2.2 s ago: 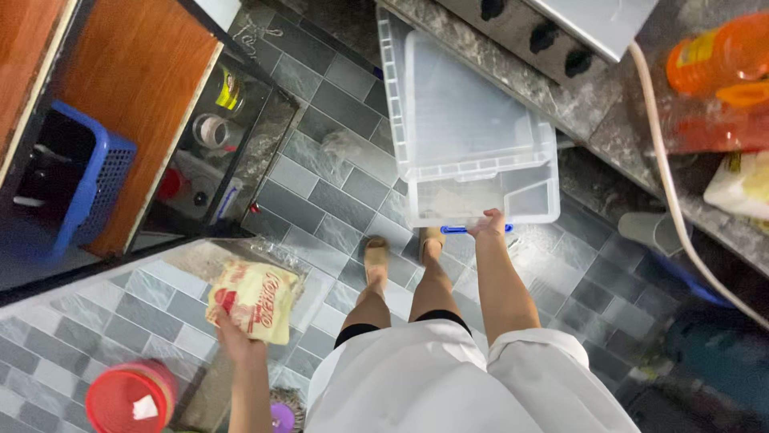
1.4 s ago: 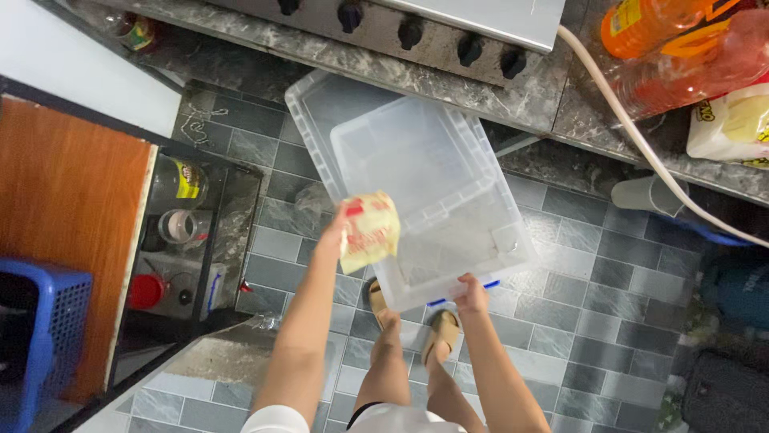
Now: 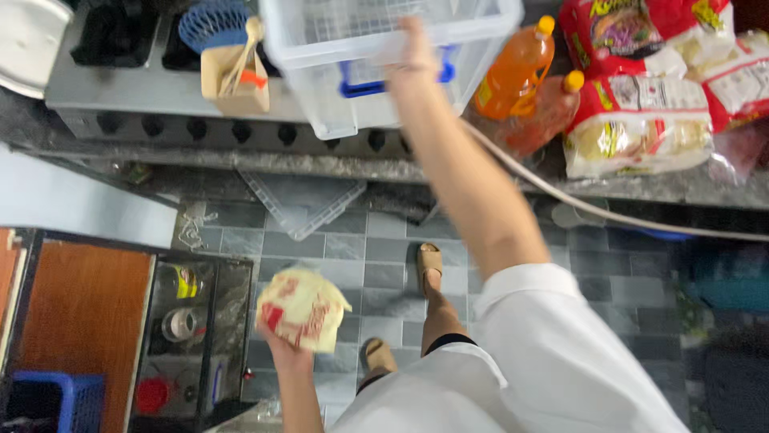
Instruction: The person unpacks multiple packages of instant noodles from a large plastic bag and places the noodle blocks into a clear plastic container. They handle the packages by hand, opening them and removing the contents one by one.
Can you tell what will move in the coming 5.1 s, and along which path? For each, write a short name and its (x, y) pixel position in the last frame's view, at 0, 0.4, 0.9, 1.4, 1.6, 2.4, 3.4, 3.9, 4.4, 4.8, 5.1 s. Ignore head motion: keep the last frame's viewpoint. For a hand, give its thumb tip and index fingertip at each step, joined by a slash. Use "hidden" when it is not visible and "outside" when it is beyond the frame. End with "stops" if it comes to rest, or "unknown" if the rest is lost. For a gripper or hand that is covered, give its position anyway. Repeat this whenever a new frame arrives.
clear plastic container with blue handle: (387, 54) (525, 2) stops
pale yellow noodle packet: (303, 309) (410, 267) (411, 189) (445, 167) (484, 143) (686, 136) (645, 106) (659, 94) outside outside outside
dark orange bottle with yellow cap: (541, 114) (541, 114) (580, 119) (583, 6) stops
left hand: (256, 321)/(276, 292) (391, 278)/(371, 265) (372, 201)/(377, 182) (417, 179)/(416, 170) (458, 156)/(457, 145) (650, 148)/(636, 135) (591, 115)/(581, 120) (639, 114)/(635, 91) outside outside outside
right hand: (421, 18)/(415, 32) (500, 139)/(509, 120) (553, 134)/(608, 126) (552, 88)/(544, 92) (516, 134)/(512, 127) (721, 118)/(716, 121) (677, 116)/(690, 98) (648, 106)/(659, 101) outside outside unknown

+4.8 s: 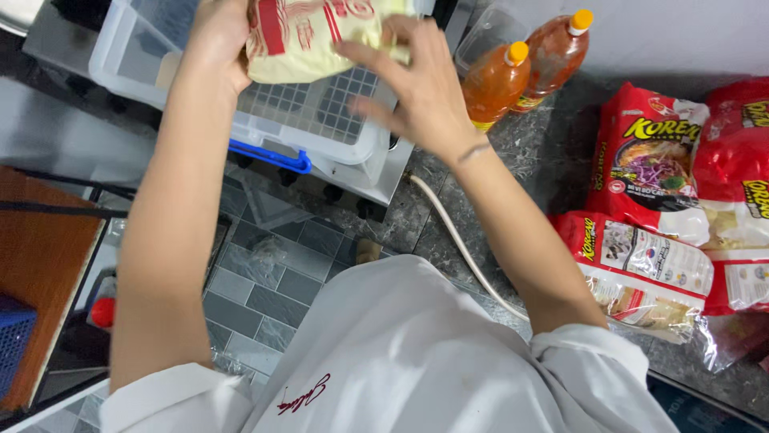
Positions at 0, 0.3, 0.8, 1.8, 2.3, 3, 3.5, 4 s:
pale yellow noodle packet: (324, 36) (320, 31) (392, 23) (520, 158) stops
large red Koreno multipack bag: (634, 274) (634, 274) (634, 274) (634, 270) (633, 286) (601, 267) (597, 245) (549, 222)
round noodle block: hidden (335, 72) (358, 51) stops
left hand: outside outside/(294, 22) (305, 91)/(292, 112) (444, 213)/(420, 193) (559, 293)/(581, 282) (587, 257)/(596, 250) (613, 195)/(605, 210) (456, 143)/(463, 164)

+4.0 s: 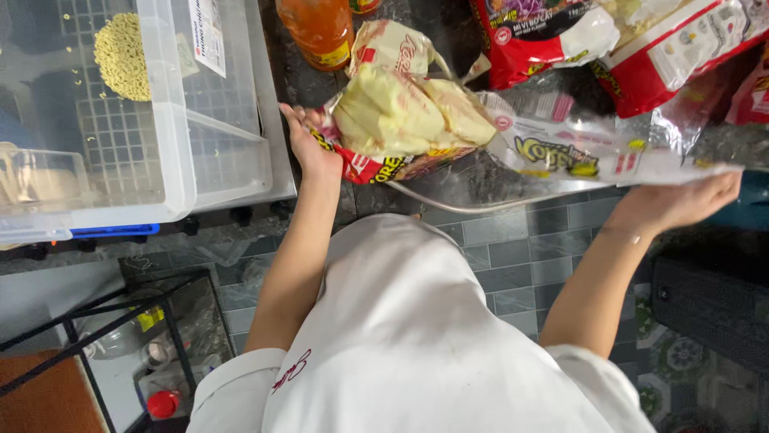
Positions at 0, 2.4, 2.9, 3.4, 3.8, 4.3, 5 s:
large red Koreno multipack bag: (415, 130) (147, 294) (147, 294) (147, 294) (147, 294) (147, 294) (435, 166)
pale yellow noodle packet: (384, 111) outside outside outside (16, 62) (205, 43) (431, 21)
pale yellow noodle packet: (457, 114) (457, 114) (457, 114) (457, 114) (457, 114) (457, 114) (455, 153)
round noodle block: hidden hidden hidden hidden (129, 93) (111, 140) (111, 140)
left hand: (277, 107)/(301, 122) outside unknown

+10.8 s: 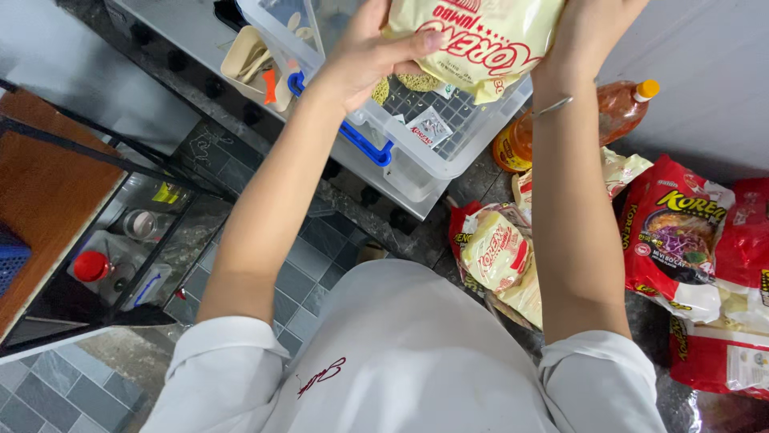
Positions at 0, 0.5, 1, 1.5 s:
pale yellow noodle packet: (475, 42) (420, 64) (429, 65) (455, 62)
left hand: (429, 46)/(426, 5) (425, 28)/(405, 0) (441, 50)/(443, 18) (422, 21)/(421, 14)

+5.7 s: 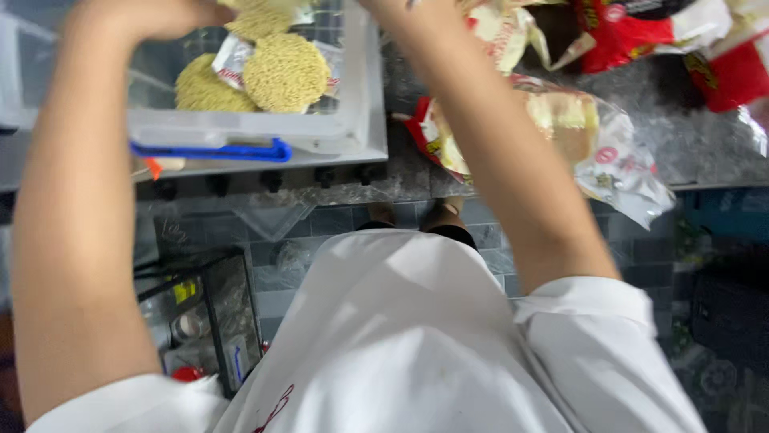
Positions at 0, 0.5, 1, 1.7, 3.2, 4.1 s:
pale yellow noodle packet: (270, 7) (576, 45) (571, 70) stops
pale yellow noodle packet: hidden (525, 124) (524, 119) (596, 101) (32, 62) (141, 47)
left hand: (229, 23)/(211, 7) (348, 160)/(340, 156) (476, 166)/(473, 135) (492, 159)/(484, 116) (228, 80)/(204, 69) outside

